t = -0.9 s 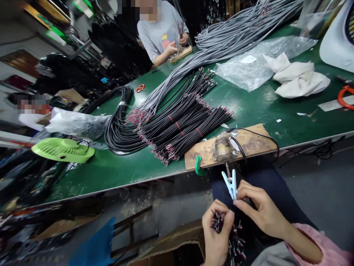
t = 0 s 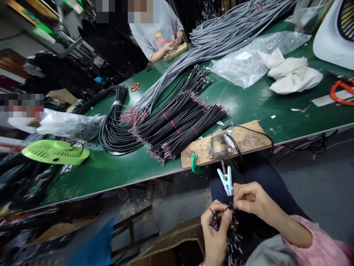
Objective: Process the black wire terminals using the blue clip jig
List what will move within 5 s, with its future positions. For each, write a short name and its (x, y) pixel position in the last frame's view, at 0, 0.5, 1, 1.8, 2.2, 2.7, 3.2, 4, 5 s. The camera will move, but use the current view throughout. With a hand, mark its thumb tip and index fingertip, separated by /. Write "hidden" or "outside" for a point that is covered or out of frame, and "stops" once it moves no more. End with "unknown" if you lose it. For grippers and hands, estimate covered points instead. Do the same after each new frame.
left hand: (228, 210)/(229, 218) (230, 206)/(233, 217) (230, 209)/(228, 209) (231, 207)/(230, 212) (235, 209)/(228, 207) (229, 208)/(228, 217) (231, 208)/(232, 216) stops
right hand: (231, 205)/(234, 212) (234, 204)/(233, 209) (227, 168)/(219, 179) (232, 183)/(230, 185) (227, 202)/(227, 207) (233, 203)/(232, 209) (235, 200)/(233, 208) (235, 202)/(227, 203) (229, 200)/(233, 207)

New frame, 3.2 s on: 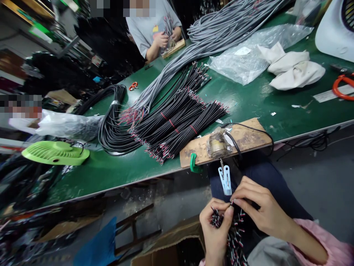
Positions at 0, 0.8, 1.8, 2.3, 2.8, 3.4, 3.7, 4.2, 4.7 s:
bundle of black wires: (219, 219) (219, 217) (219, 216) (217, 218) (211, 211) (217, 215) (223, 214) (215, 216) (219, 220)
left hand: (231, 207)/(231, 215) (229, 206)/(229, 214) (228, 203)/(232, 214) (233, 209)/(233, 212) (227, 200)/(228, 203) (228, 203)/(229, 214) (236, 205)/(229, 203) (226, 204)/(226, 210) (233, 209)/(236, 219)
right hand: (234, 199)/(233, 207) (234, 201)/(227, 202) (228, 199)/(232, 205) (233, 193)/(236, 202) (224, 168)/(219, 184) (229, 190)/(229, 194) (225, 199)/(230, 206) (233, 194)/(229, 199) (234, 196)/(233, 207)

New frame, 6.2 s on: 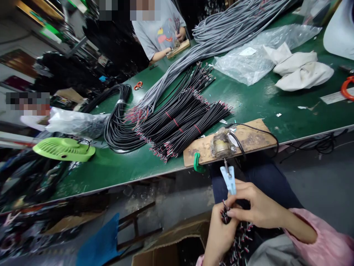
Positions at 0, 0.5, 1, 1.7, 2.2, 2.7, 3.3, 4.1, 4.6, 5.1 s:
bundle of black wires: (226, 216) (220, 216) (223, 218) (222, 217) (222, 216) (222, 215) (222, 222) (221, 219) (220, 220) (216, 210)
left hand: (239, 208)/(232, 205) (228, 207)/(227, 210) (233, 207)/(233, 211) (233, 207)/(232, 214) (234, 207)/(232, 214) (235, 206)/(232, 214) (231, 210)/(236, 221) (233, 210)/(236, 220) (238, 211)/(238, 214) (234, 199)/(235, 206)
right hand: (227, 213)/(228, 215) (233, 199)/(235, 210) (239, 205)/(240, 212) (237, 204)/(235, 209) (237, 202)/(234, 207) (236, 204)/(233, 207) (240, 202)/(240, 206) (235, 206)/(236, 206) (235, 182)/(240, 189) (229, 168)/(224, 182)

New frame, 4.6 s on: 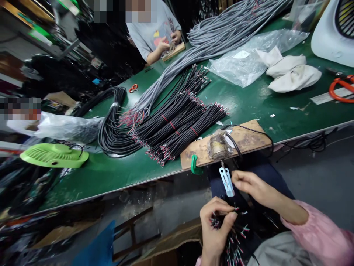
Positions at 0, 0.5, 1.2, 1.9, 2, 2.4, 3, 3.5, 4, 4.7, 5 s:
bundle of black wires: (218, 222) (214, 212) (221, 217) (217, 222) (218, 222) (218, 223) (218, 223) (219, 224) (220, 223) (212, 222) (214, 214)
left hand: (236, 212)/(236, 214) (231, 200)/(233, 207) (233, 208)/(232, 215) (228, 207)/(230, 212) (228, 208)/(229, 211) (228, 205)/(230, 213) (229, 206)/(231, 215) (230, 208)/(232, 216) (232, 207)/(236, 213) (229, 204)/(231, 206) (231, 200)/(233, 204)
right hand: (232, 183)/(238, 190) (226, 169)/(222, 184) (231, 192)/(233, 196) (233, 199)/(234, 206) (234, 196)/(234, 203) (236, 201)/(233, 201) (236, 200)/(231, 201) (231, 205)/(228, 204) (234, 198)/(234, 206) (227, 169)/(222, 184) (228, 167)/(219, 182)

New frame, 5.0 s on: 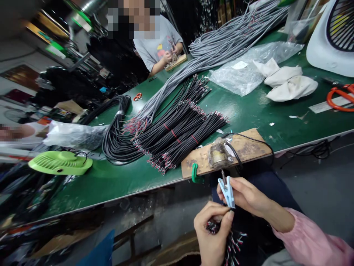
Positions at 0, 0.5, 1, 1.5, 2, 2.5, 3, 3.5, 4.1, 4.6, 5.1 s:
bundle of black wires: (214, 227) (221, 233) (225, 228) (221, 233) (223, 238) (222, 236) (223, 229) (217, 237) (218, 220) (219, 226) (225, 233)
left hand: (231, 211)/(233, 215) (233, 222)/(233, 227) (240, 221)/(235, 226) (230, 221)/(234, 228) (236, 227)/(237, 233) (234, 224)/(236, 235) (231, 218)/(234, 225) (235, 230)/(237, 232) (233, 211)/(230, 223) (240, 218)/(235, 230) (239, 221)/(236, 229)
right hand: (227, 177)/(219, 192) (231, 204)/(233, 207) (230, 208)/(237, 215) (237, 209)/(239, 218) (239, 215)/(239, 223) (240, 218)/(241, 228) (238, 212)/(236, 221) (231, 183)/(222, 196) (226, 180)/(221, 194) (237, 181)/(231, 192) (230, 211)/(235, 219)

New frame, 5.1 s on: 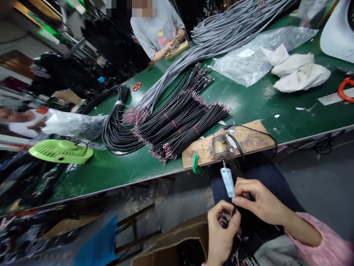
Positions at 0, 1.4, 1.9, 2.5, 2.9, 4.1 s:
bundle of black wires: (224, 220) (221, 223) (221, 220) (217, 221) (212, 211) (220, 219)
left hand: (239, 210)/(235, 217) (236, 214)/(237, 221) (232, 211)/(234, 219) (236, 213)/(236, 215) (230, 202)/(230, 205) (230, 207)/(231, 211)
right hand: (231, 200)/(235, 208) (237, 204)/(237, 210) (238, 203)/(240, 211) (232, 177)/(233, 186) (226, 170)/(224, 186) (231, 193)/(235, 202)

